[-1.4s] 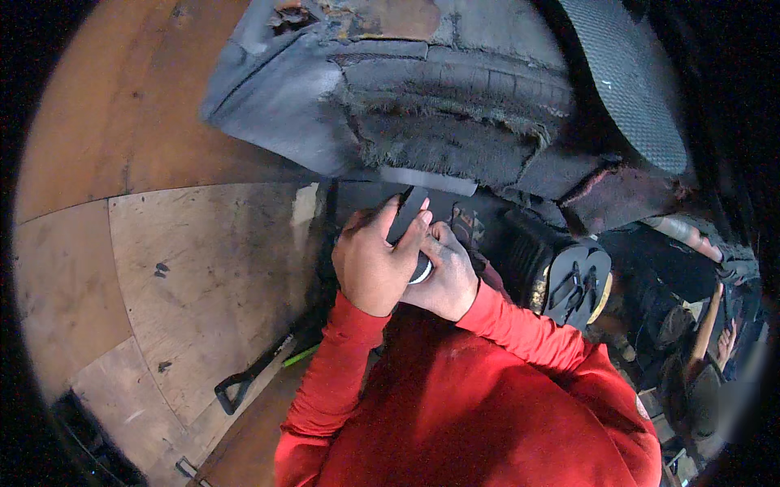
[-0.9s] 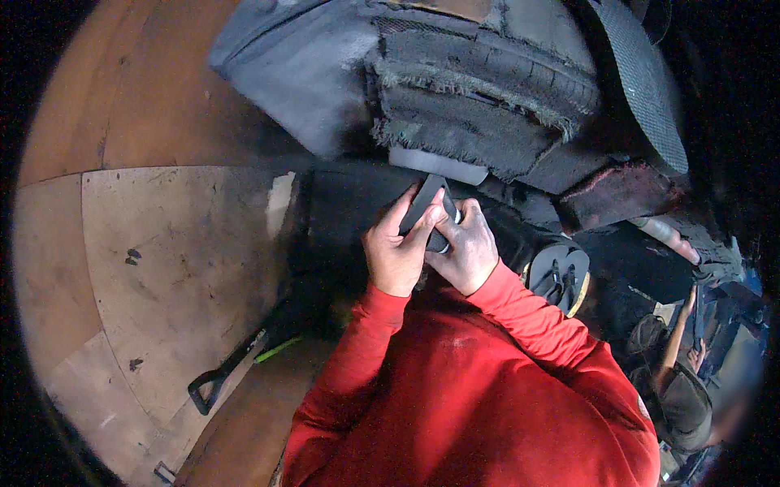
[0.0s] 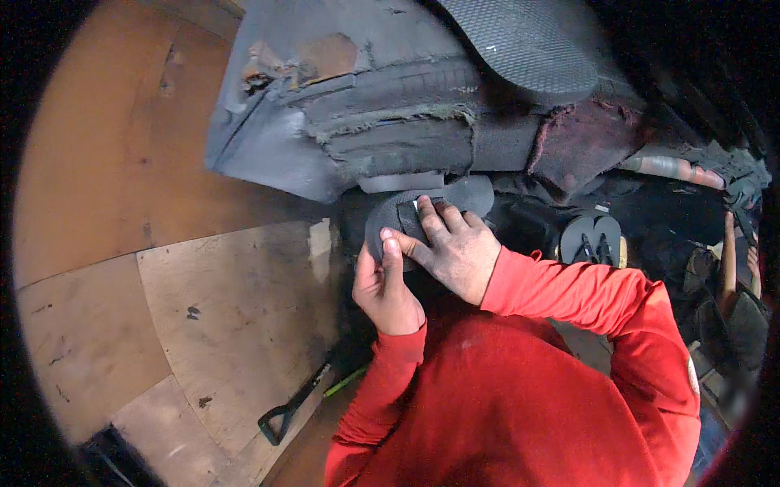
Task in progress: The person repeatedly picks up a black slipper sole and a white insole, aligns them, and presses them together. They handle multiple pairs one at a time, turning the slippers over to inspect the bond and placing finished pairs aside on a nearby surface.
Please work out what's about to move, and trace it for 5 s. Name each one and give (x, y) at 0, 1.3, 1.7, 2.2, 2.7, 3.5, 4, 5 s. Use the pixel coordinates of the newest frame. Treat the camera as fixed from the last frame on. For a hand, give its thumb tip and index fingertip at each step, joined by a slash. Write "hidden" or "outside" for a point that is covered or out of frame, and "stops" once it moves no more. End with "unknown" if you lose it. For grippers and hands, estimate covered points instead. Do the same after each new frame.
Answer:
black slide sandal with white stripe (left foot): (420, 214) (365, 280) (420, 281) (404, 214) (398, 225) (421, 256) (432, 223) (226, 181)
left hand: (388, 241)/(389, 227) (349, 348)/(324, 324) (403, 232)/(406, 206) (410, 210)/(406, 204) (396, 263)/(368, 236) (414, 202)/(415, 205) (422, 215)/(412, 203) (305, 312)/(308, 302)
right hand: (422, 250)/(387, 230) (409, 215)/(380, 205) (437, 212)/(415, 201) (446, 259)/(421, 281) (462, 185)/(438, 182) (432, 206)/(416, 201) (438, 255)/(439, 211) (575, 91)/(600, 51)

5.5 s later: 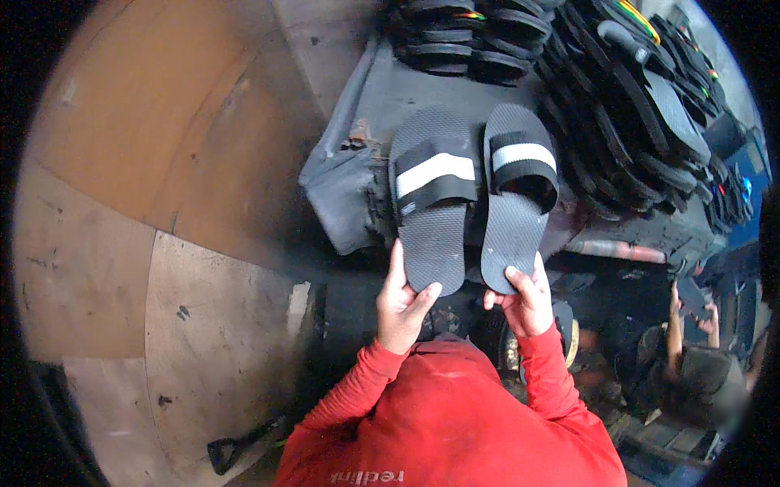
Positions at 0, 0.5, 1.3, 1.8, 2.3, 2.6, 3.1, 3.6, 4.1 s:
black slide sandal with white stripe (left foot): (433, 198) (439, 201) (417, 277) (410, 276) (389, 286) (376, 274) (448, 206) (443, 205) (436, 214)
black slide sandal with white stripe (right foot): (518, 195) (517, 194) (529, 188) (529, 188) (529, 188) (529, 188) (520, 173) (514, 216) (509, 222)
left hand: (435, 286)/(397, 241) (434, 288)/(424, 262) (409, 273)/(404, 260) (387, 273)/(386, 262) (344, 306)/(341, 290) (316, 345)/(302, 321) (450, 293)/(411, 244) (442, 289)/(406, 242) (436, 297)/(398, 253)
right hand: (515, 269)/(512, 243) (519, 252)/(513, 234) (414, 306)/(423, 275) (426, 305)/(409, 278) (406, 314)/(379, 294) (402, 323)/(375, 310) (524, 242)/(505, 228) (496, 292)/(483, 269) (492, 300)/(480, 277)

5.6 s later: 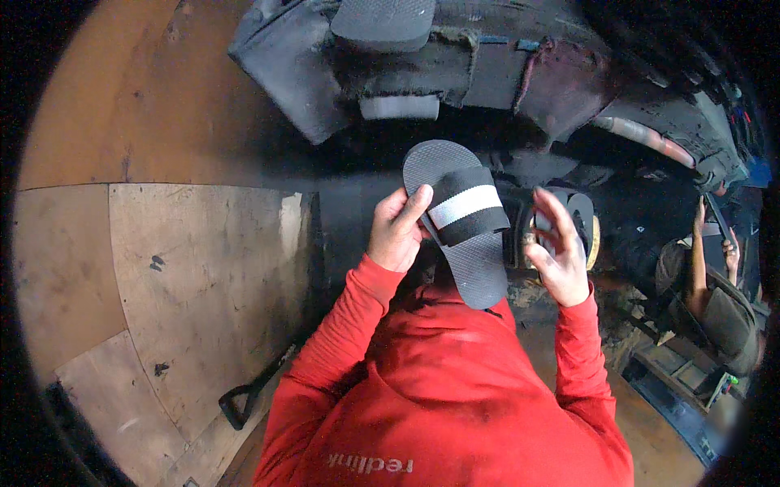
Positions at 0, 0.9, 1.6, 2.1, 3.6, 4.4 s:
black slide sandal with white stripe (right foot): (461, 219) (417, 204) (401, 213) (410, 181) (396, 192) (426, 166)
left hand: (422, 187)/(438, 183) (423, 146)/(422, 139) (406, 171)/(389, 144) (412, 181)/(395, 146) (405, 174)/(387, 146) (423, 187)/(409, 143)
right hand: (521, 252)/(543, 191) (418, 176)/(410, 143) (409, 209)/(390, 156) (418, 217)/(403, 153) (409, 223)/(387, 170) (439, 204)/(414, 156)

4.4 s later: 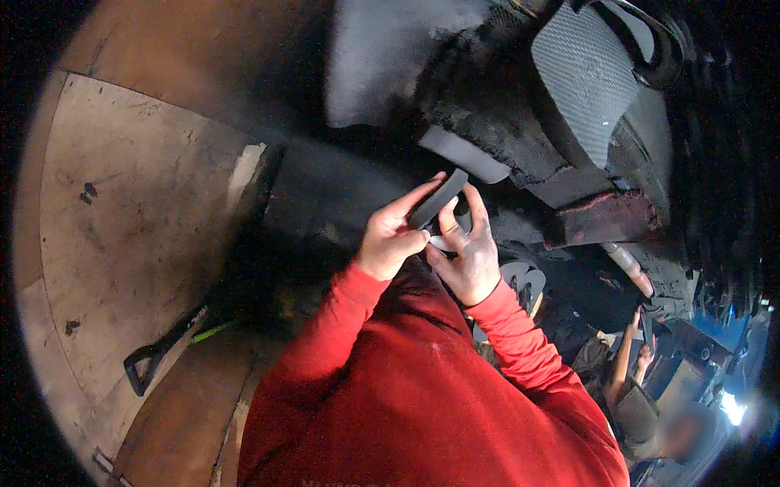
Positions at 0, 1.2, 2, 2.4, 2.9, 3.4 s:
black slide sandal with white stripe (left foot): (595, 71) (595, 71) (545, 125) (544, 132) (551, 98) (576, 298)
black slide sandal with white stripe (right foot): (438, 207) (424, 277) (593, 188) (587, 183) (582, 184) (545, 337)
left hand: (432, 235)/(435, 177) (369, 317)/(383, 246) (477, 238)/(439, 143) (471, 239)/(440, 145) (549, 152)/(527, 145) (552, 314)/(577, 307)
right hand: (431, 250)/(437, 197) (448, 309)/(463, 263) (544, 272)/(555, 225) (536, 265)/(550, 221) (527, 256)/(538, 213) (497, 352)/(508, 334)

